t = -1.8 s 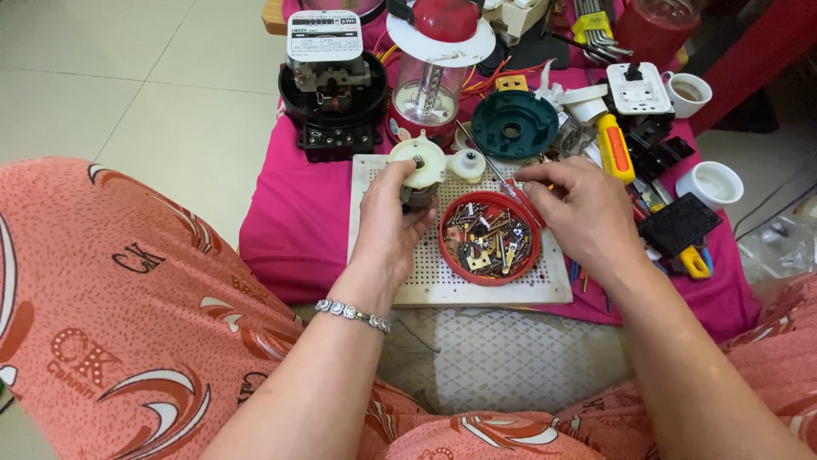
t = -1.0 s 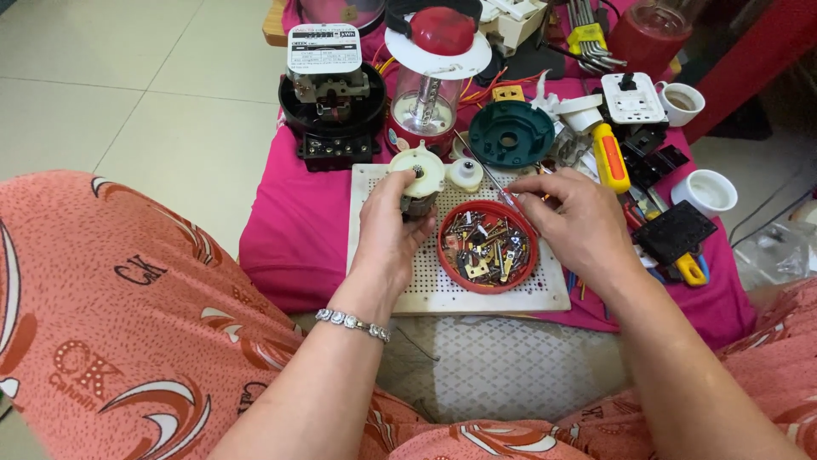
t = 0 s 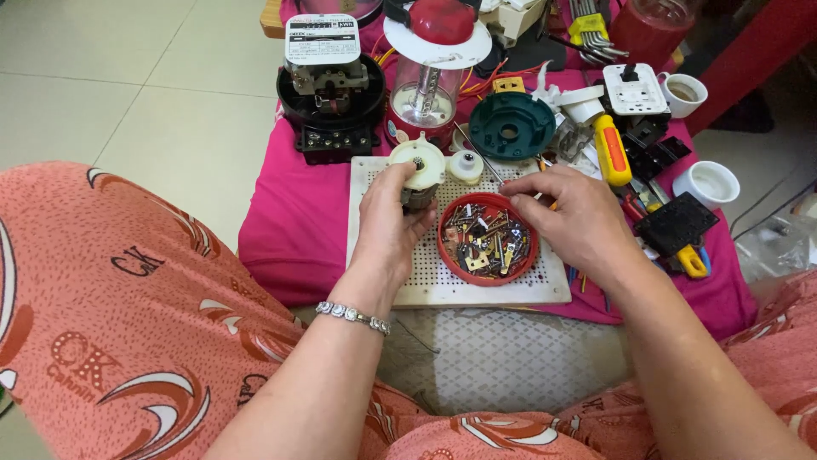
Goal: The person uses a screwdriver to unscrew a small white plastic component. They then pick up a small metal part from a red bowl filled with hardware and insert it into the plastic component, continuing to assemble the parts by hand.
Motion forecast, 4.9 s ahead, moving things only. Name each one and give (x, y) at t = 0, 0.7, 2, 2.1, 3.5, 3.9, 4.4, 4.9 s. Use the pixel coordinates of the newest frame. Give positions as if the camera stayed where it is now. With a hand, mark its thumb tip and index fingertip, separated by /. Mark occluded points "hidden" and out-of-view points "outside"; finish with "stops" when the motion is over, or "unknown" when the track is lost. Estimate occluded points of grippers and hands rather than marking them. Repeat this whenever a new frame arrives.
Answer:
right hand: (523, 201)/(509, 191) (522, 202)/(508, 192) (518, 208)/(505, 198) (518, 210)/(505, 197) (519, 211)/(508, 198) (515, 212)/(503, 202) (508, 218)/(494, 211) (500, 233)/(490, 222)

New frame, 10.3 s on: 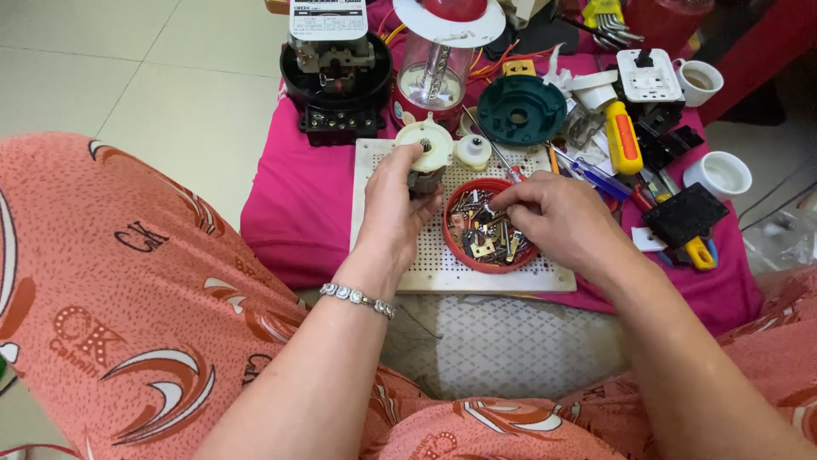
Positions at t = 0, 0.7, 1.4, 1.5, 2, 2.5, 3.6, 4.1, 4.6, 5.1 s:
right hand: (516, 215)/(498, 211) (507, 214)/(474, 211) (517, 203)/(493, 196) (524, 201)/(500, 196) (515, 197)/(495, 203) (528, 196)/(498, 196) (503, 203)/(494, 202) (487, 205)/(486, 206) stops

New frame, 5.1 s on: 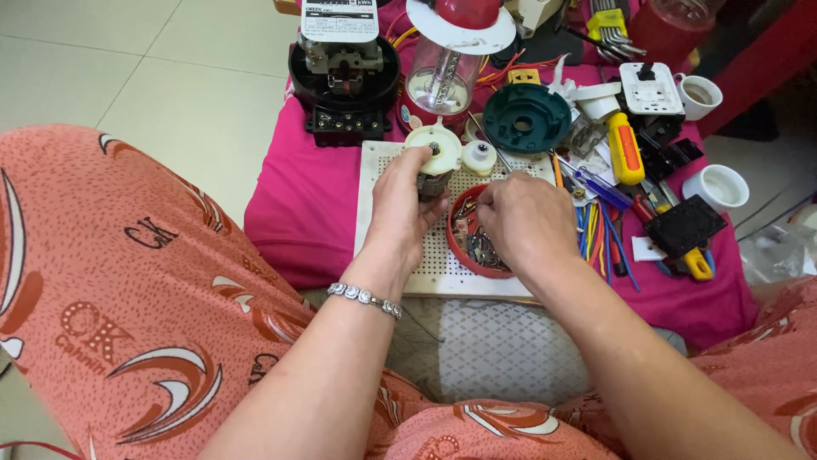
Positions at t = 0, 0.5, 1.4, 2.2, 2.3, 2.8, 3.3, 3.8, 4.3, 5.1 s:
small motor with white plastic cap: (433, 160) (432, 160) (446, 168) (463, 165) (465, 164) (468, 163) (460, 161) (441, 158) (425, 159) (427, 160)
small metal screw: hidden (492, 172) (468, 135) (485, 129) (486, 130) (486, 127) (478, 125) (482, 128) hidden hidden
left hand: (427, 146)/(425, 154) (428, 146)/(428, 154) (442, 152)/(431, 145) (463, 153)/(454, 136) (464, 155)/(455, 136) (468, 157)/(457, 139) (458, 150)/(448, 137) (439, 142)/(435, 146) (422, 145)/(419, 153) (425, 146)/(420, 153)
right hand: (485, 208)/(486, 209) (501, 186)/(495, 180) (460, 151)/(473, 128) (477, 139)/(485, 119) (478, 140)/(485, 120) (478, 137)/(484, 116) (471, 133)/(480, 114) (490, 135)/(489, 121) (508, 208)/(476, 208) (521, 206)/(488, 208)

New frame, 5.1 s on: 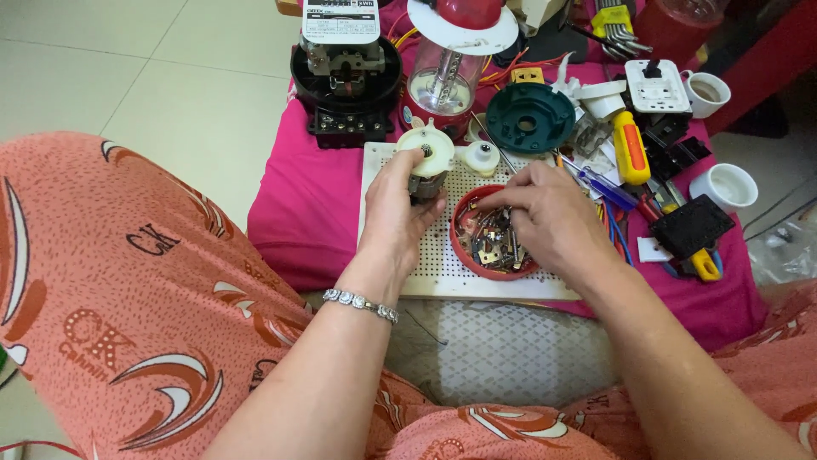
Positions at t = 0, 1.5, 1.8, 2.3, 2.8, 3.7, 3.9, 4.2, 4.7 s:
right hand: (521, 207)/(487, 210) (536, 206)/(499, 211) (544, 200)/(510, 209) (538, 203)/(500, 205) (540, 202)/(508, 204) (530, 207)/(493, 210) (537, 202)/(498, 203) (527, 206)/(490, 205) (531, 203)/(497, 200)

